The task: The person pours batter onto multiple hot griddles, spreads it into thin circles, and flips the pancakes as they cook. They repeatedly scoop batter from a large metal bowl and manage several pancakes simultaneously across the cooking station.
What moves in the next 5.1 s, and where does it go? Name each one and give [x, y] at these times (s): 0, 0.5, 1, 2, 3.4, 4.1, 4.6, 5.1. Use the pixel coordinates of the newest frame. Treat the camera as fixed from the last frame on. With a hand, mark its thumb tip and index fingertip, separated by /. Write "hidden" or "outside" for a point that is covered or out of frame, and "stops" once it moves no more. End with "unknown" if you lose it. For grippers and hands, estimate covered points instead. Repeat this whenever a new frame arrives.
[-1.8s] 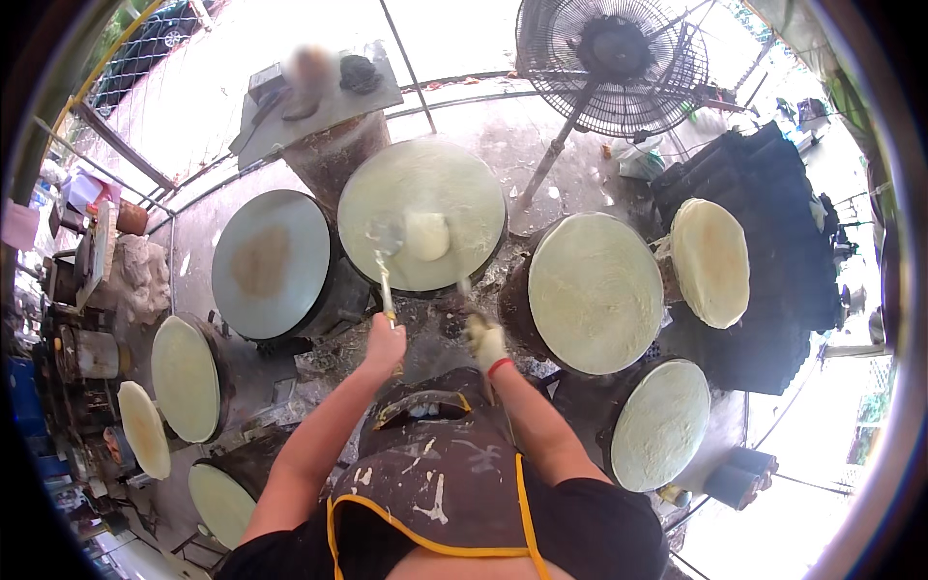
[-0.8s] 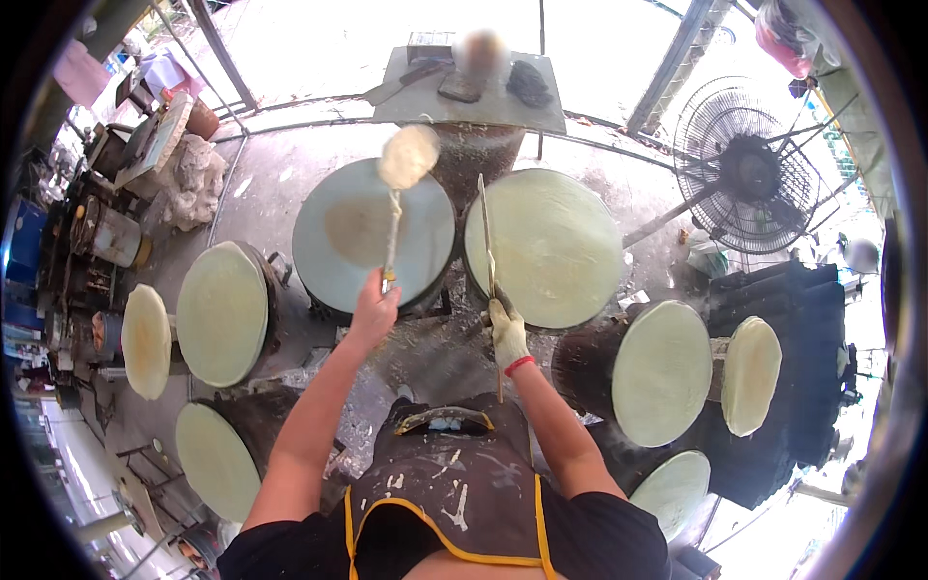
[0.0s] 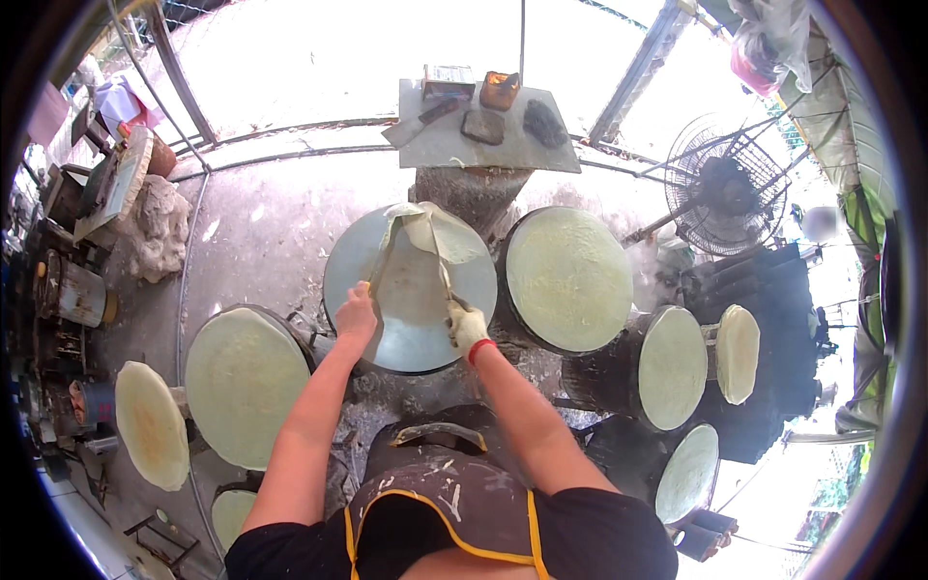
metal ladle with yellow handle: [386, 246] [350, 264] [332, 288] [310, 347] [396, 404] [286, 507] [322, 508] [413, 456]
long wooden batter spreader: [442, 268] [455, 286] [417, 273] [421, 285] [449, 336] [397, 384] [440, 354] [476, 328]
left hand: [366, 302]/[362, 286] [319, 323]/[325, 293] [307, 348]/[310, 321] [354, 393]/[351, 391] [416, 475]/[402, 461] [338, 552]/[336, 538] [374, 551]/[371, 541] [464, 507]/[457, 496]
right hand: [454, 306]/[453, 302] [458, 311]/[461, 304] [446, 297]/[441, 293] [452, 286]/[448, 286] [494, 340]/[486, 341] [403, 408]/[406, 399] [447, 390]/[443, 387] [502, 355]/[498, 354]

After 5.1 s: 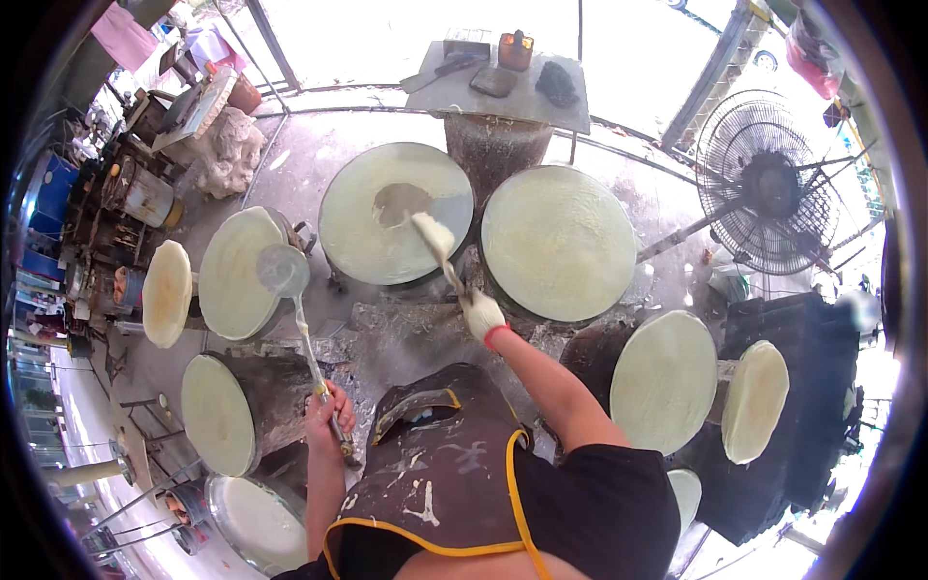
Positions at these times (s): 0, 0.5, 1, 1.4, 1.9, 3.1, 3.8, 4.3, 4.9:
metal ladle with yellow handle: [302, 325] [314, 305] [306, 318] [326, 306] [350, 323] [281, 367] [219, 521] [226, 532] [213, 514]
long wooden batter spreader: [445, 264] [461, 227] [440, 233] [451, 225] [431, 215] [474, 245] [191, 332] [183, 362] [158, 355]
large thin pancake with browned center: [218, 415] [218, 415] [218, 415] [218, 415] [218, 415] [218, 415] [218, 415] [219, 417] [188, 425]
left hand: [328, 398]/[331, 388] [329, 379]/[335, 367] [312, 377]/[318, 370] [326, 364]/[333, 358] [352, 363]/[358, 367] [294, 406]/[300, 402] [238, 534]/[238, 531] [243, 543]/[243, 538] [229, 527]/[231, 522]
right hand: [464, 297]/[465, 299] [472, 253]/[476, 251] [452, 266]/[451, 260] [457, 250]/[457, 242] [443, 227]/[442, 226] [469, 260]/[472, 258] [211, 344]/[219, 338] [207, 360]/[213, 349] [186, 373]/[187, 368]

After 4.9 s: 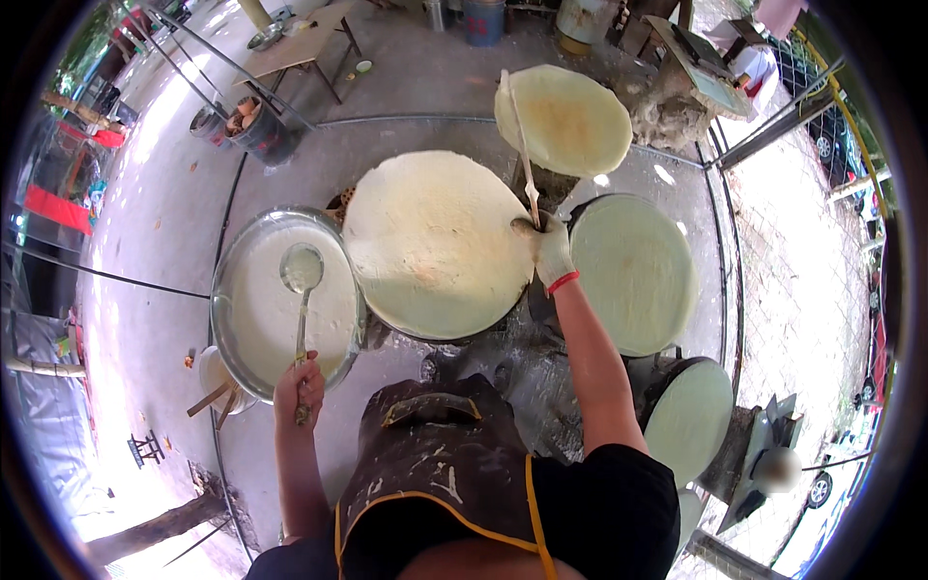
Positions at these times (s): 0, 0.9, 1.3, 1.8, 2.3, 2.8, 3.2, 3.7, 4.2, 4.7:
metal ladle with yellow handle: [303, 316] [406, 288] [362, 295] [318, 295] [305, 317] [275, 372] [296, 353] [141, 291] [348, 336] [670, 286]
long wooden batter spreader: [523, 157] [700, 271] [701, 160] outside [513, 148] [369, 288] [321, 329] [184, 254] [396, 303] [630, 334]
large thin pancake with browned center: [439, 245] [623, 273] [640, 252] [612, 123] [557, 117] stops
left hand: [304, 361]/[310, 353] [389, 335]/[402, 327] [358, 336]/[367, 326] [324, 338]/[329, 328] [315, 352]/[321, 344] [290, 388]/[294, 392] [312, 382]/[311, 386] [166, 330]/[165, 328] [341, 369]/[323, 382] [632, 343]/[624, 337]
right hand: [514, 221]/[517, 216] [682, 301]/[683, 303] [690, 260]/[692, 252] [637, 72]/[644, 68] [550, 162]/[555, 159] [388, 294]/[396, 292] [336, 336]/[346, 340] [200, 284]/[203, 287] [435, 345]/[433, 325] [623, 395]/[628, 379]

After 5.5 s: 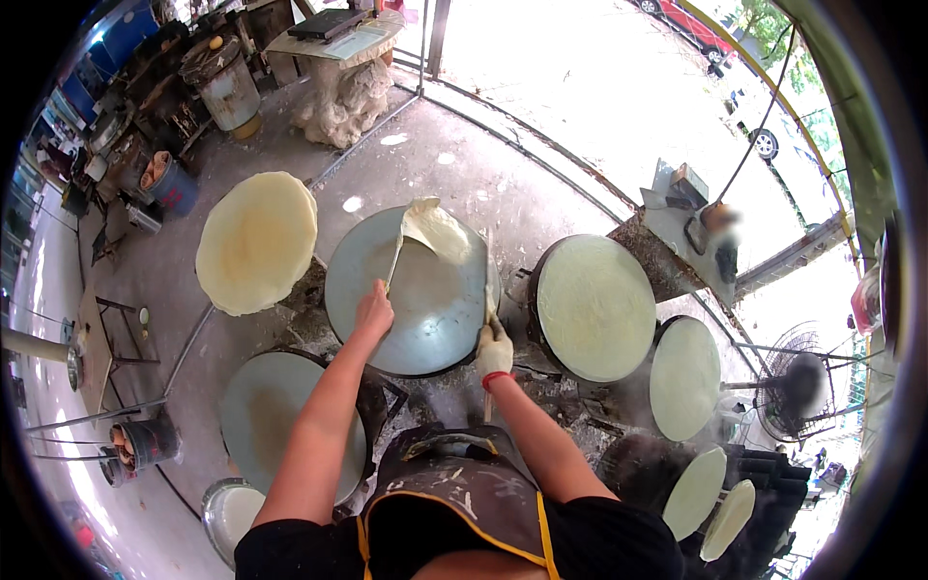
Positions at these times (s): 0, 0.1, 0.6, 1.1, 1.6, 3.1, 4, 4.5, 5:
metal ladle with yellow handle: [397, 252] [392, 250] [347, 263] [336, 303] [326, 338] [400, 398] [244, 489] [276, 518] [349, 511]
long wooden batter spreader: [490, 297] [449, 288] [467, 277] [406, 274] [437, 246] [433, 306] [409, 379] [408, 374] [461, 337]
left hand: [384, 299]/[381, 287] [377, 299]/[374, 288] [335, 313]/[330, 296] [310, 369]/[311, 337] [325, 410]/[314, 385] [432, 461]/[421, 457] [308, 539]/[309, 530] [324, 565]/[319, 551] [398, 554]/[396, 541]
right hand: [480, 321]/[479, 310] [462, 318]/[461, 310] [460, 307]/[457, 299] [437, 296]/[431, 292] [452, 278]/[448, 277] [457, 296]/[465, 300] [402, 404]/[402, 401] [421, 393]/[419, 389] [475, 377]/[474, 375]

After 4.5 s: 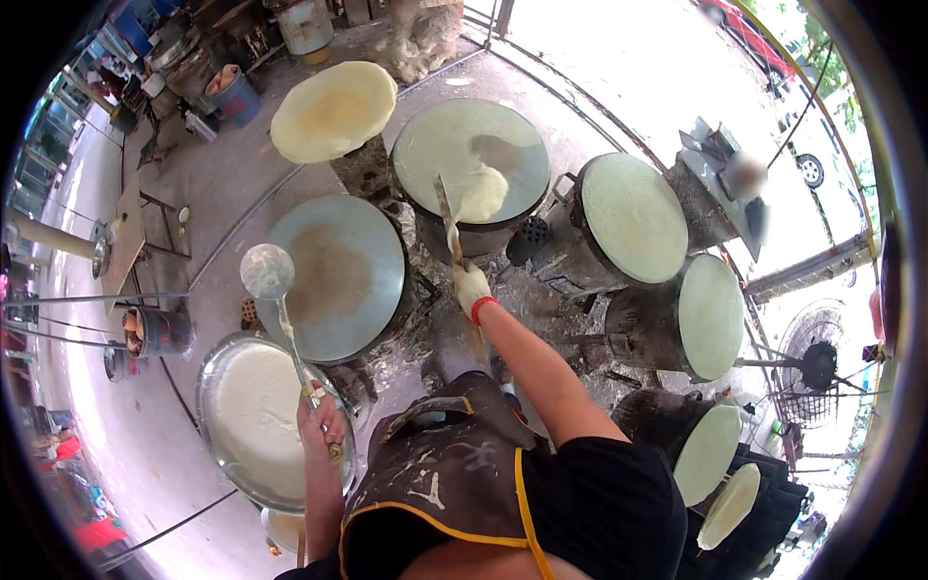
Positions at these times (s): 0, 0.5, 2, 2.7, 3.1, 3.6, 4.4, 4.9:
metal ladle with yellow handle: [287, 328] [380, 298] [429, 250] [475, 269] [462, 201] [482, 189] [342, 250] [288, 261]
long wooden batter spreader: [454, 239] [509, 215] [531, 186] [501, 169] [540, 182] [516, 193] [407, 243] [373, 257]
left hand: [319, 400]/[320, 383] [416, 373]/[417, 360] [436, 313]/[437, 303] [480, 302]/[483, 305] [486, 244]/[481, 247] [493, 235]/[493, 237] [359, 293]/[350, 288] [294, 313]/[288, 299]
right hand: [463, 259]/[461, 258] [517, 254]/[514, 257] [536, 211]/[533, 204] [525, 184]/[518, 186] [548, 216]/[540, 217] [532, 219]/[526, 212] [433, 280]/[430, 267] [379, 280]/[381, 275]

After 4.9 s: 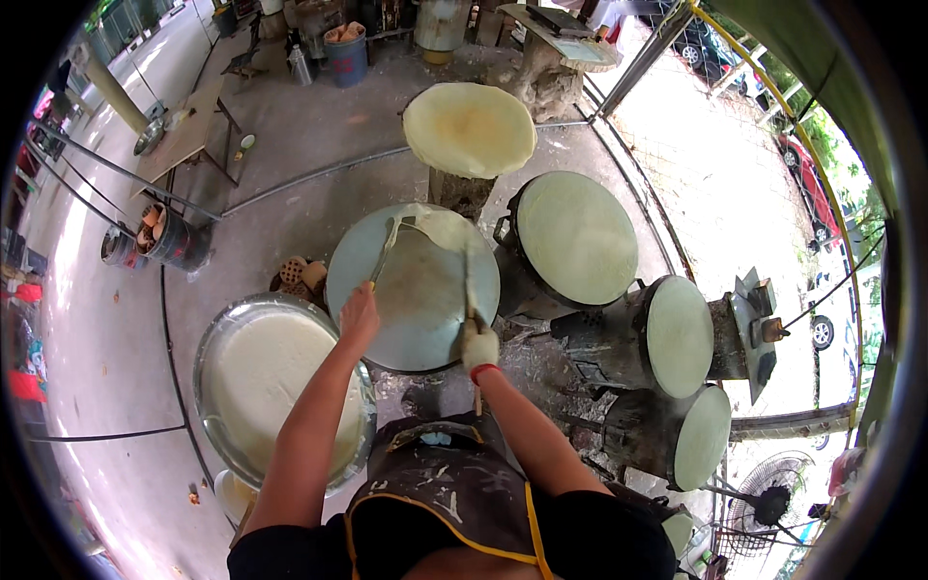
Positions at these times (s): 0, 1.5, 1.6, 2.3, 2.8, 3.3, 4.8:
metal ladle with yellow handle: [386, 252] [276, 340] [282, 349] [381, 383] [397, 397] [367, 416] [371, 476]
long wooden batter spreader: [470, 287] [437, 286] [453, 274] [454, 258] [435, 323] [453, 343] [460, 356]
left hand: [370, 305]/[368, 289] [316, 392]/[314, 387] [324, 393]/[324, 392] [407, 437]/[396, 429] [428, 460]/[419, 453] [386, 476]/[377, 468] [410, 525]/[408, 514]
right hand: [468, 311]/[468, 305] [449, 291]/[447, 290] [448, 281]/[446, 281] [457, 273]/[455, 276] [461, 311]/[472, 313] [475, 382]/[476, 388] [491, 387]/[491, 383]

